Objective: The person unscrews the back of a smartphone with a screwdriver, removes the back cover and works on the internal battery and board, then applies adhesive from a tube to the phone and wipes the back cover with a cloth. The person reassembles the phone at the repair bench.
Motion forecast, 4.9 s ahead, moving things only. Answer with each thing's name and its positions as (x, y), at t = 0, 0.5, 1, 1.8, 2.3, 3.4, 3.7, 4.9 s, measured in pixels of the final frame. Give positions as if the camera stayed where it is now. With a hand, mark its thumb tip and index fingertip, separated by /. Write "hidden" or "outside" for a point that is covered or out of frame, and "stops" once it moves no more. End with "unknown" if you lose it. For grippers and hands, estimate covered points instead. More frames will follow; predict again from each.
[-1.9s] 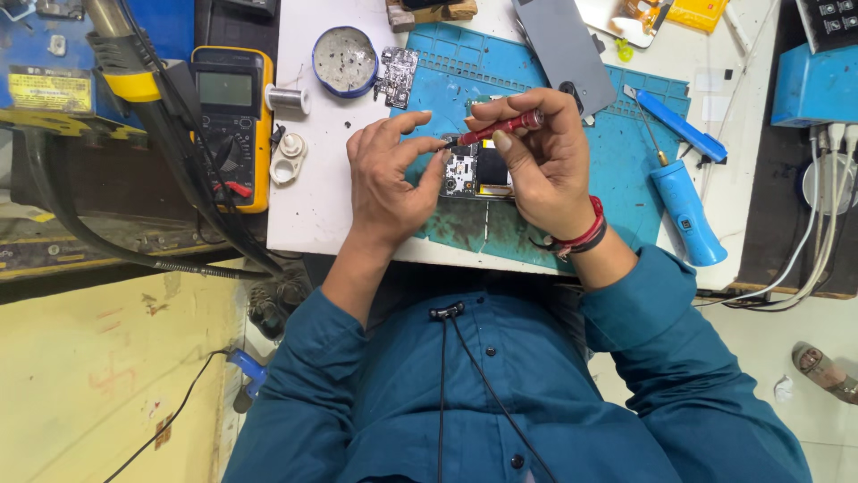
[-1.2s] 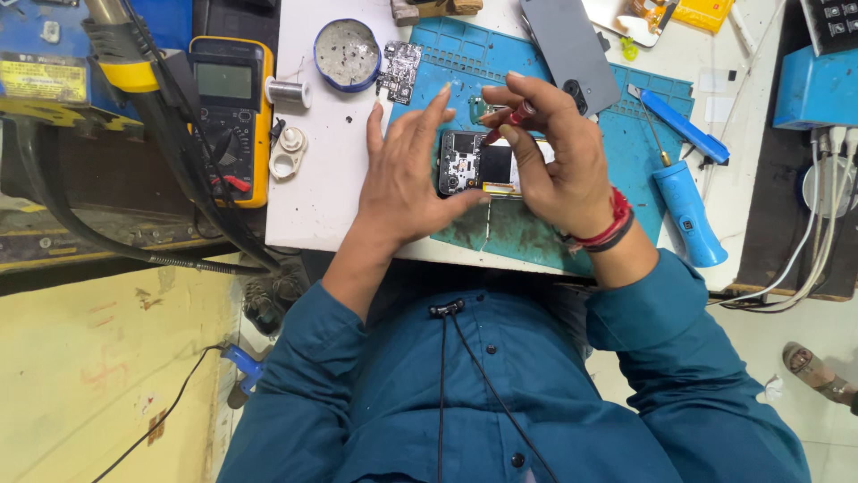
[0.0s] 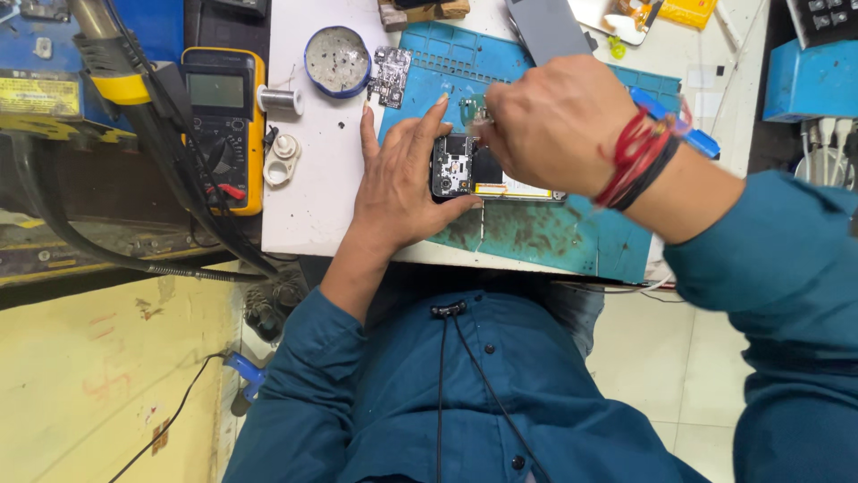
red precision screwdriver: (483, 121) hidden hidden hidden (505, 103) (525, 163) (512, 169) (494, 173)
left hand: (476, 209)/(437, 94) (475, 205)/(434, 90) (474, 206)/(434, 93) (484, 213)/(443, 103) (433, 173)/(415, 126) (468, 191)/(467, 181) (465, 189)/(462, 179) (511, 236)/(446, 120)
right hand: (486, 129)/(514, 122) (476, 138)/(505, 121) (480, 142)/(491, 130) (485, 150)/(503, 133) (488, 106)/(499, 84) (522, 166)/(536, 133) (503, 176)/(519, 122) (480, 177)/(479, 151)

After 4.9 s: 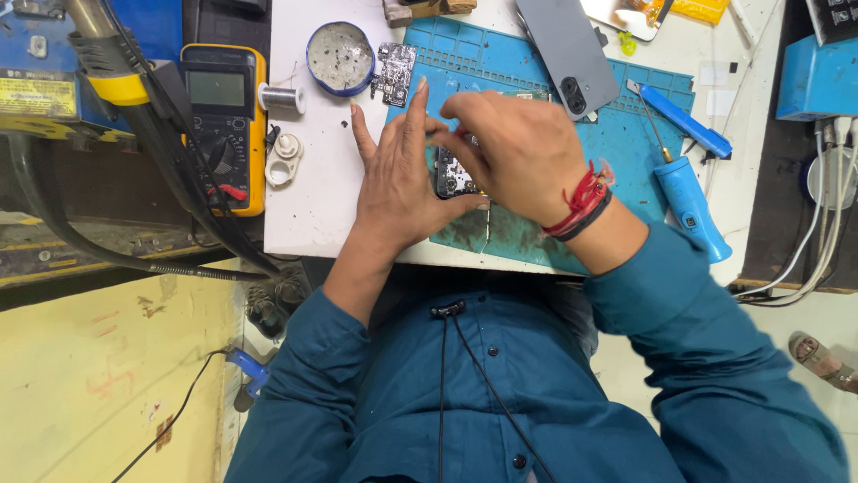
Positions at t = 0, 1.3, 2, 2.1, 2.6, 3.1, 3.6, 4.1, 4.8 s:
red precision screwdriver: (463, 134) hidden (457, 96) (455, 103) (485, 121) (489, 126) (459, 159) (451, 165) hidden
left hand: (489, 210)/(415, 82) (484, 207)/(412, 84) (401, 156)/(388, 114) (406, 155)/(396, 119) (430, 151)/(425, 139) (443, 159)/(438, 148) (475, 208)/(428, 86) (471, 201)/(430, 85) (466, 202)/(422, 82)
right hand: (449, 140)/(445, 109) (457, 136)/(459, 120) (451, 101)/(459, 83) (449, 103)/(457, 85) (483, 127)/(492, 98) (480, 127)/(491, 85) (457, 169)/(446, 135) (448, 175)/(432, 148) (462, 177)/(456, 164)

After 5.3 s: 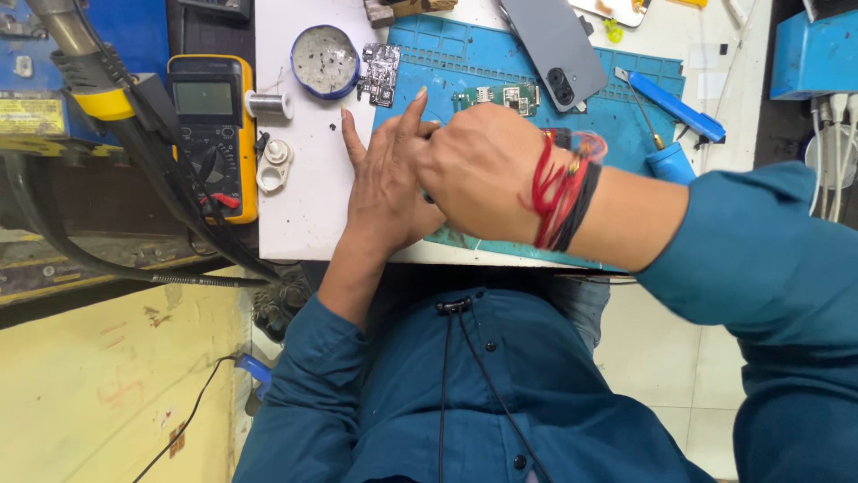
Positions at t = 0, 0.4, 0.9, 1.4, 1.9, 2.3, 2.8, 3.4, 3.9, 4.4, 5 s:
red precision screwdriver: hidden hidden (596, 42) (498, 77) (515, 123) (504, 142) (594, 143) (612, 179) (598, 185) (592, 193) (592, 192)
left hand: (463, 201)/(413, 90) (465, 191)/(416, 90) (463, 180)/(413, 109) (441, 160)/(427, 131) (451, 167)/(443, 144) (450, 170)/(448, 159) (483, 210)/(451, 111) stops
right hand: (450, 188)/(432, 151) (435, 196)/(426, 172) (575, 47)/(586, 28) (490, 82)/(497, 57) (520, 120)/(531, 86) (496, 147)/(509, 104) (593, 149)/(626, 114) (609, 180)/(630, 146) (596, 187)/(606, 160) (595, 194)/(626, 190) (591, 195)/(625, 187)

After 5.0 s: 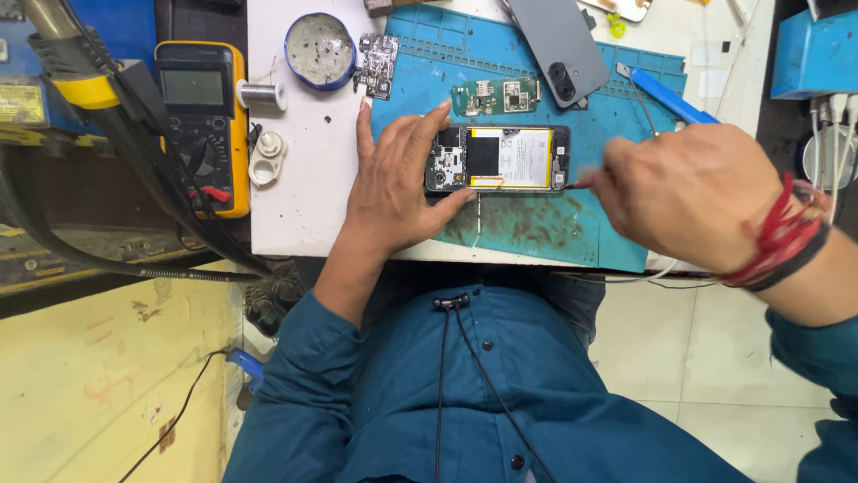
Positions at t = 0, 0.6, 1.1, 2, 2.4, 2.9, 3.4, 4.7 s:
red precision screwdriver: (585, 184) (583, 184) (608, 171) (590, 99) (579, 136) (583, 144) (574, 157) (593, 154)
green circuit board: (496, 98) (496, 98) (508, 99) (461, 29) stops
right hand: (584, 187)/(619, 179) (586, 188)/(627, 182) (595, 170)/(621, 170) (592, 93)/(624, 59) (590, 128)/(615, 91) (587, 138)/(619, 108) (570, 164)/(609, 124) (582, 153)/(598, 125)

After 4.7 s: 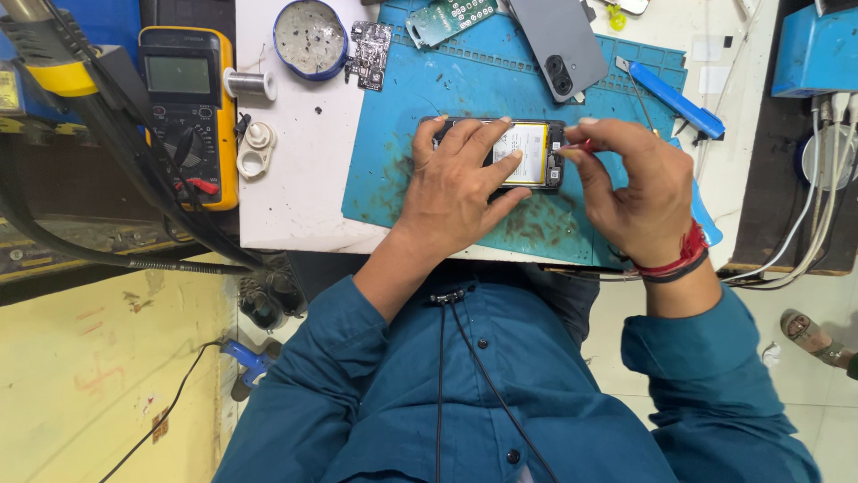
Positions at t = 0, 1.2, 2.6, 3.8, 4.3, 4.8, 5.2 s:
red precision screwdriver: (582, 146) (570, 146) (401, 154) (556, 171) stops
left hand: (523, 197)/(516, 157) (521, 196)/(514, 158) (377, 210)/(352, 194) (487, 182)/(485, 171) stops
right hand: (572, 145)/(587, 116) (575, 148)/(620, 142) (407, 158)/(404, 129) (558, 177)/(586, 145) (555, 182)/(584, 146) (551, 179)/(583, 138) (548, 178)/(580, 136)

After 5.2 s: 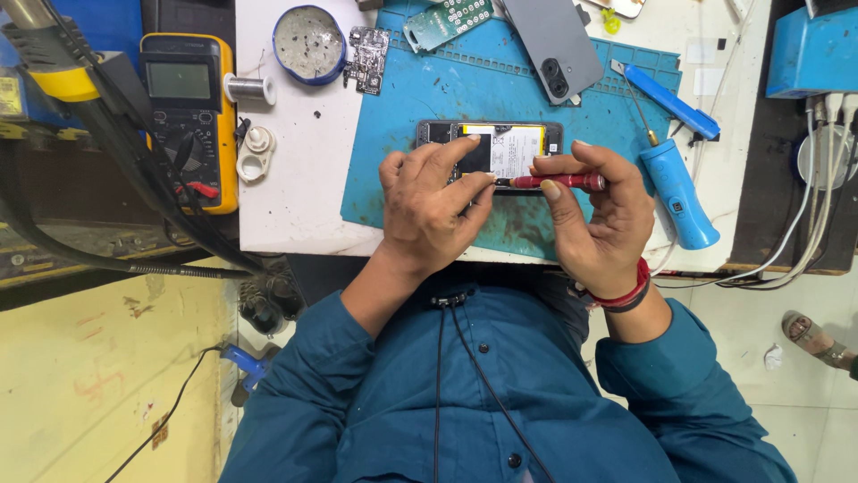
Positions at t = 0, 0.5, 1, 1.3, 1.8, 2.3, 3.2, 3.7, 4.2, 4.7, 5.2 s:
red precision screwdriver: (552, 181) (587, 151) (597, 115) (591, 112) (594, 112) (587, 112) (584, 118) (592, 126) (486, 62) (555, 121) (554, 148)
left hand: (489, 192)/(490, 179) (506, 204)/(493, 162) (504, 201)/(494, 171) (504, 199)/(494, 169) (502, 199)/(495, 169) (501, 200)/(496, 170) (501, 197)/(496, 169) (503, 196)/(498, 170) (504, 198)/(496, 174) (480, 173)/(465, 145) (481, 179)/(476, 168)
right hand: (548, 186)/(579, 145) (583, 161)/(620, 118) (602, 115)/(623, 82) (580, 105)/(598, 77) (587, 110)/(617, 102) (582, 116)/(608, 99) (591, 99)/(624, 95) (569, 117)/(588, 131) (476, 61)/(491, 32) (564, 111)/(584, 78) (564, 142)/(586, 108)

